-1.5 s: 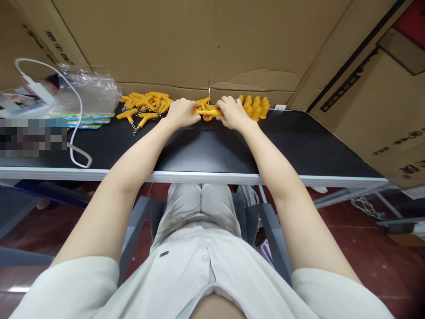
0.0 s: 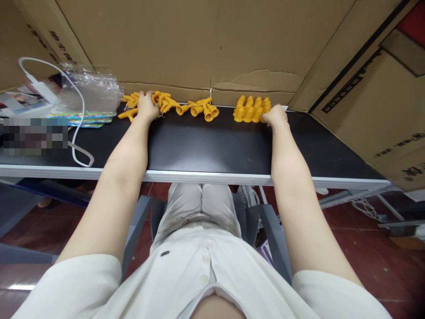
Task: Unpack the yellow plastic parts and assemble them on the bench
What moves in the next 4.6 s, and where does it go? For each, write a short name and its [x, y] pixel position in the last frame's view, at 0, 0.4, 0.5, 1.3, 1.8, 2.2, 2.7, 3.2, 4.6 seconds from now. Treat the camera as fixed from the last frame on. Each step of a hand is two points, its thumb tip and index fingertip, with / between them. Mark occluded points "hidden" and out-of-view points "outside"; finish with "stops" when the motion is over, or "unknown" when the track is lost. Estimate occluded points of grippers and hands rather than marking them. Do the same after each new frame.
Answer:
yellow T-handle corkscrew: [182, 108] [182, 108] [182, 108] [195, 85] [211, 81] [204, 95] [200, 101] [199, 113] [145, 81]
yellow bell-shaped plastic sleeve: [195, 111] [195, 111] [195, 111] [192, 99] [219, 102] [220, 109] [220, 111] [215, 107] [273, 118]
left hand: [165, 100]/[155, 94] [170, 102]/[167, 96] [180, 110]/[182, 101] [200, 101]/[192, 95] [211, 114]/[218, 102] [196, 108]/[203, 90] [196, 111]/[202, 98] [203, 116]/[200, 113] [169, 91]/[160, 88]

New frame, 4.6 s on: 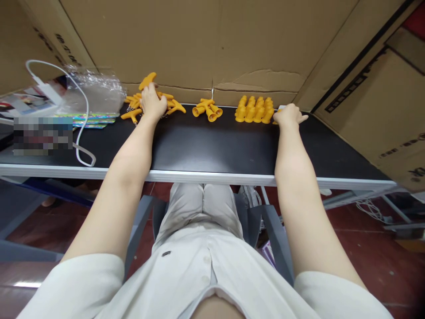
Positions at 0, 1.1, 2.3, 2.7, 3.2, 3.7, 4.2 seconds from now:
yellow T-handle corkscrew: [147, 82] [157, 92] stops
yellow bell-shaped plastic sleeve: [276, 118] [236, 119] stops
yellow T-handle corkscrew: hidden hidden [199, 80] [210, 90] [202, 104] [203, 111] [201, 108]
yellow bell-shaped plastic sleeve: [198, 111] [198, 111] [202, 85] [226, 109] [220, 114] [221, 116] [218, 109]
left hand: [172, 92]/[162, 89] [171, 107]/[163, 94] [207, 90]/[207, 80] [221, 120]/[229, 109] [203, 111]/[207, 92] [201, 116]/[206, 109] [201, 113]/[204, 108]
right hand: [277, 115]/[277, 113] [233, 113]/[241, 110] [220, 94]/[220, 103] [215, 86]/[217, 104] [204, 104]/[216, 109] [209, 118]/[215, 121] [217, 109]/[215, 111]

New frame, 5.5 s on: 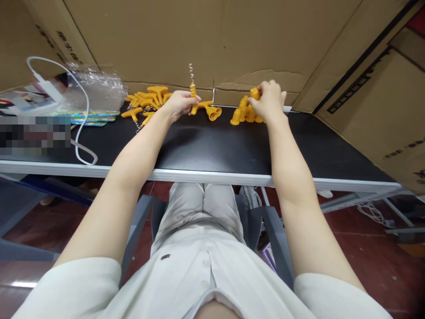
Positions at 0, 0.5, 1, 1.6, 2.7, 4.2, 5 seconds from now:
yellow T-handle corkscrew: [193, 97] [149, 76] [148, 72] [153, 84] [148, 89] [154, 95] hidden
yellow bell-shaped plastic sleeve: [255, 93] [249, 108] [245, 119] [245, 119] hidden hidden hidden
yellow T-handle corkscrew: hidden hidden hidden hidden hidden [200, 90] [197, 99]
yellow bell-shaped plastic sleeve: [212, 114] [212, 114] [212, 114] [212, 114] [211, 113] [217, 98] [215, 100]
left hand: [196, 104]/[197, 101] [186, 83]/[177, 71] [163, 95]/[165, 88] [166, 97]/[163, 96] [184, 109]/[177, 117] unknown

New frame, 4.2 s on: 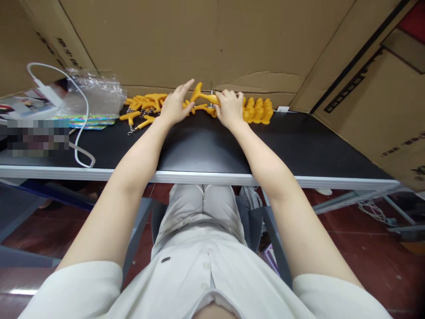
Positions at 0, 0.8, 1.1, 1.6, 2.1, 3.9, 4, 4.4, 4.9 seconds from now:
yellow T-handle corkscrew: [198, 92] [195, 101] [197, 105] [198, 115] [187, 111] [153, 106] [152, 105] hidden hidden
yellow bell-shaped plastic sleeve: [215, 100] [213, 102] [214, 104] [210, 106] [206, 101] hidden hidden hidden [252, 122]
right hand: [216, 104]/[214, 96] [213, 105]/[209, 98] [214, 102]/[209, 99] [214, 97]/[204, 99] [208, 103]/[201, 95] unknown

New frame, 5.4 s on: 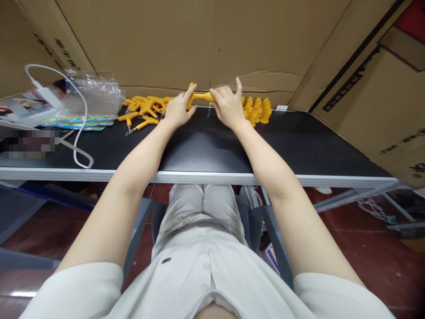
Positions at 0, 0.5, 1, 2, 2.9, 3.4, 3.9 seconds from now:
yellow T-handle corkscrew: [194, 95] [197, 103] [197, 106] [190, 111] [181, 106] [179, 105] [184, 110]
yellow bell-shaped plastic sleeve: [211, 97] [210, 103] [214, 105] [208, 100] [198, 94] [204, 90] [214, 101]
left hand: [194, 108]/[194, 86] [194, 109]/[196, 96] [196, 112]/[196, 104] [192, 96]/[195, 109] [191, 88]/[186, 99] [187, 87]/[186, 102] [191, 94]/[190, 114]
right hand: [214, 100]/[207, 92] [212, 102]/[207, 99] [212, 106]/[207, 101] [209, 98]/[200, 97] [203, 93]/[191, 93] [208, 80]/[194, 83] [216, 104]/[207, 99]

